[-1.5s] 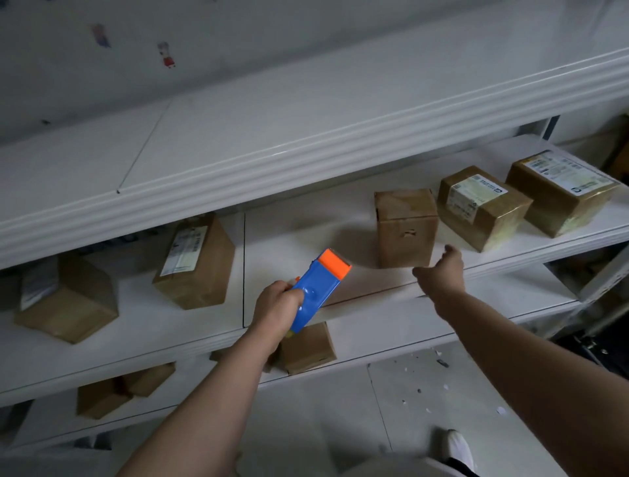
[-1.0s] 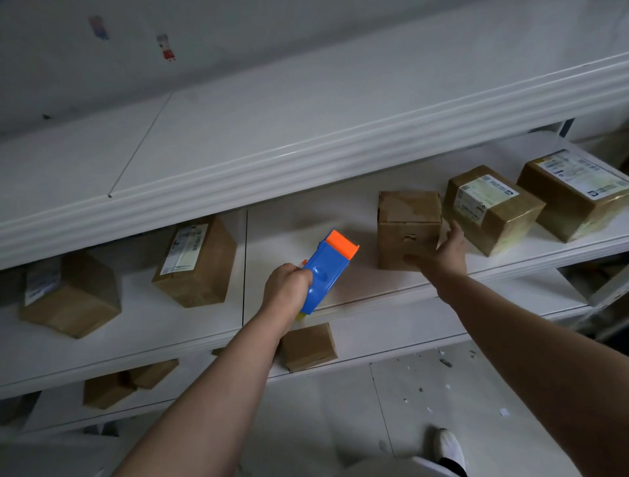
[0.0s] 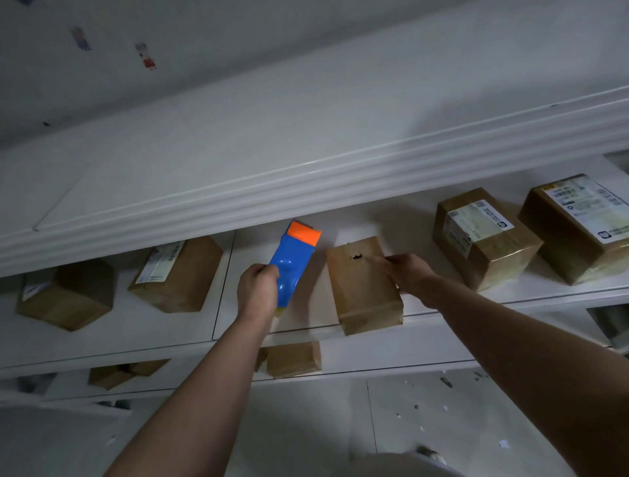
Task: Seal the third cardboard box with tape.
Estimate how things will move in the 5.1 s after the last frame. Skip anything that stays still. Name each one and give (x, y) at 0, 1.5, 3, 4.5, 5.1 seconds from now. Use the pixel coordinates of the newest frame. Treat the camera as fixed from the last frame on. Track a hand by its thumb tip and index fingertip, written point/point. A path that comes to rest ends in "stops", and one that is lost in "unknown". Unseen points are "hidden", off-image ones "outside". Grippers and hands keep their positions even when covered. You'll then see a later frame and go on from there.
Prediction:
blue and orange tape dispenser: (291, 264) (255, 377) (318, 326) (285, 271) (291, 267)
small cardboard box with a hole: (364, 284) (338, 290) stops
left hand: (276, 271)/(276, 279) (251, 401)/(254, 348) (321, 353)/(304, 324) (284, 292)/(279, 267) (291, 286)/(286, 262)
right hand: (370, 256)/(375, 270) (312, 349)/(311, 360) (368, 296)/(368, 309) (366, 242)/(367, 254) (366, 245)/(366, 258)

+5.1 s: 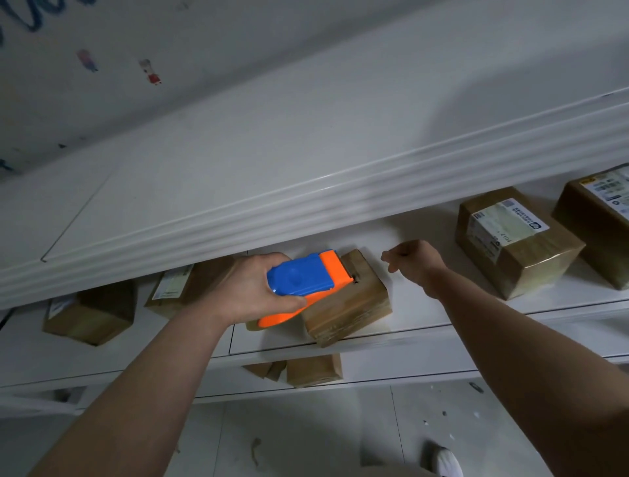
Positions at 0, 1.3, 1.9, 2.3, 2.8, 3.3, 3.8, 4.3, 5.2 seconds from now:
blue and orange tape dispenser: (304, 283) (294, 292) (252, 300) (246, 308) (255, 310) (257, 316) (257, 322) (294, 296) (285, 300)
small cardboard box with a hole: (348, 299) (333, 317) (332, 311) (324, 313) (308, 316) (311, 319) (315, 321) (321, 336) (329, 318)
left hand: (305, 304)/(299, 277) (293, 311)/(298, 267) (226, 318)/(251, 261) (223, 325)/(247, 278) (231, 318)/(255, 273) (234, 329)/(255, 280) (235, 335)/(254, 284) (263, 307)/(286, 247) (256, 307)/(285, 263)
right hand: (384, 253)/(384, 266) (350, 330)/(326, 256) (357, 336)/(343, 256) (356, 335)/(338, 257) (321, 349)/(318, 270) (310, 354)/(298, 277) (319, 345)/(318, 265) (347, 355)/(356, 260) (352, 340)/(354, 239)

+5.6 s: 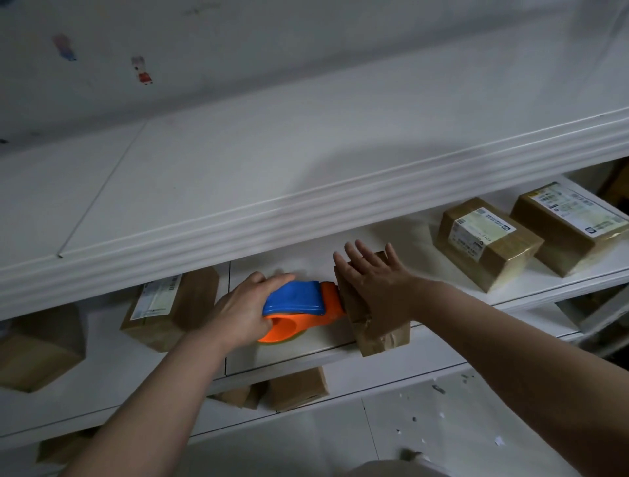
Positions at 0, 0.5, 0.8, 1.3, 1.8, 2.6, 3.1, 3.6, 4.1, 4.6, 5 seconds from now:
blue and orange tape dispenser: (296, 307) (343, 295) (318, 295) (280, 326) (285, 327) (317, 290) (292, 314) (287, 311) (344, 301) (277, 332) (281, 330)
small cardboard box with a hole: (372, 305) (369, 320) (371, 321) (361, 320) (367, 320) (369, 314) (366, 311) (364, 315) (367, 330) (360, 322) (360, 322)
left hand: (267, 317)/(297, 267) (313, 294)/(346, 247) (279, 299)/(319, 253) (247, 327)/(281, 287) (250, 325)/(287, 287) (279, 302)/(312, 246) (259, 325)/(290, 273) (256, 325)/(282, 271) (316, 301)/(346, 253) (244, 339)/(276, 293) (250, 332)/(279, 288)
right hand: (356, 335)/(334, 253) (394, 346)/(390, 254) (382, 342)/(375, 258) (382, 353)/(365, 270) (341, 372)/(323, 295) (359, 335)/(355, 241) (363, 337)/(345, 256) (344, 335)/(322, 246) (374, 349)/(372, 257) (379, 350)/(368, 265) (359, 367)/(349, 282)

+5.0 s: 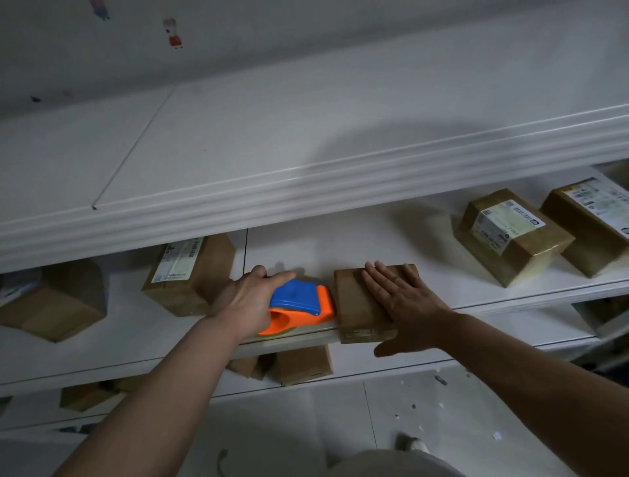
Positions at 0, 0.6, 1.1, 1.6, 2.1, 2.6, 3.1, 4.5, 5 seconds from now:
blue and orange tape dispenser: (295, 305) (292, 306) (345, 273) (300, 290) (306, 293) (325, 276) (328, 282) (286, 290) (325, 273)
small cardboard box with a hole: (374, 303) (379, 301) (385, 299) (378, 293) (379, 286) (365, 297) (382, 305) (368, 291) (381, 297)
left hand: (265, 304)/(296, 264) (262, 307)/(293, 265) (303, 283)/(337, 230) (265, 301)/(301, 253) (273, 295)/(306, 252) (287, 287)/(318, 234) (285, 276)/(331, 236) (251, 298)/(284, 249) (282, 278)/(324, 229)
right hand: (370, 346)/(366, 264) (345, 329)/(336, 255) (382, 322)/(393, 223) (369, 312)/(371, 229) (345, 340)/(342, 249) (375, 322)/(387, 236) (386, 326)/(394, 243) (341, 317)/(348, 235) (378, 316)/(384, 227)

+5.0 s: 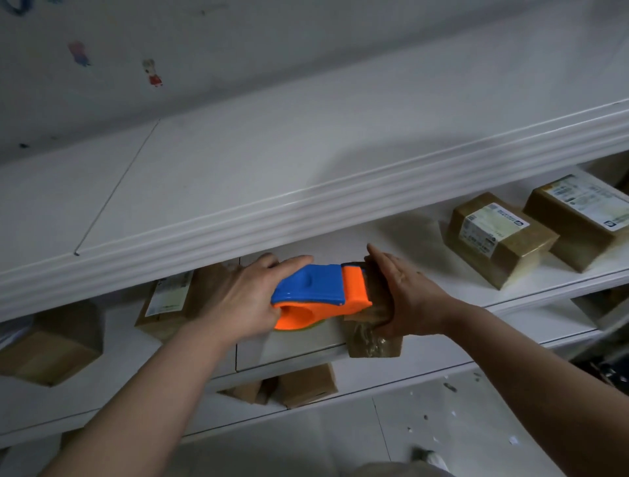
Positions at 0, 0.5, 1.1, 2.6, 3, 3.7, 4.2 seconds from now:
blue and orange tape dispenser: (314, 293) (297, 312) (305, 295) (271, 327) (306, 311) (299, 296) (282, 311)
small cardboard box with a hole: (374, 313) (372, 311) (353, 309) (376, 308) (379, 307) (380, 310) (374, 307)
left hand: (273, 303)/(310, 250) (259, 315)/(294, 270) (267, 308)/(296, 253) (239, 339)/(276, 288) (286, 292)/(315, 275) (299, 321)/(299, 275) (350, 292)/(334, 269)
right hand: (372, 332)/(370, 242) (356, 339)/(346, 255) (360, 337)/(367, 242) (349, 340)/(331, 275) (351, 342)/(335, 277) (355, 340)/(338, 271) (361, 300)/(375, 250)

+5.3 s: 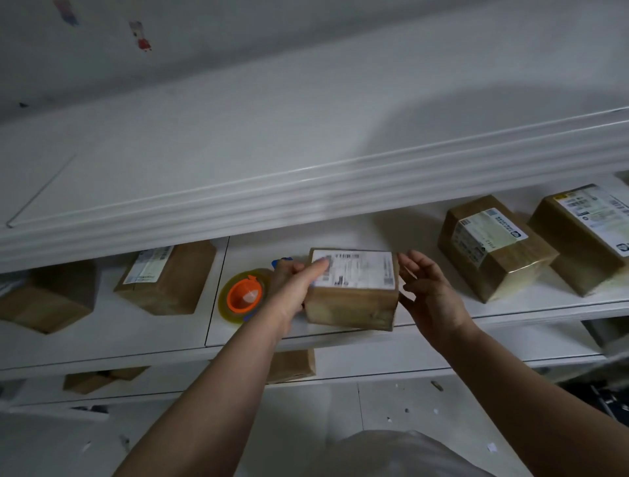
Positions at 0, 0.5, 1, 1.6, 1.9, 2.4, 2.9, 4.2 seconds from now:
blue and orange tape dispenser: (250, 294) (250, 294) (250, 294) (269, 291) (264, 286) (236, 307) (225, 323) (238, 343)
small cardboard box with a hole: (352, 288) (357, 279) (356, 289) (349, 273) (347, 273) (340, 278) (341, 275) (331, 301)
left hand: (328, 266)/(311, 268) (312, 286)/(312, 277) (329, 254)/(325, 263) (276, 277)/(256, 264) (276, 304)/(254, 279) (227, 317)/(218, 287) (208, 334)/(227, 307) (218, 351)/(248, 313)
right hand: (405, 294)/(406, 255) (380, 280)/(390, 248) (351, 280)/(369, 241) (353, 250)/(353, 227) (368, 235)/(362, 219) (314, 294)/(398, 244) (351, 303)/(385, 231) (324, 312)/(311, 310)

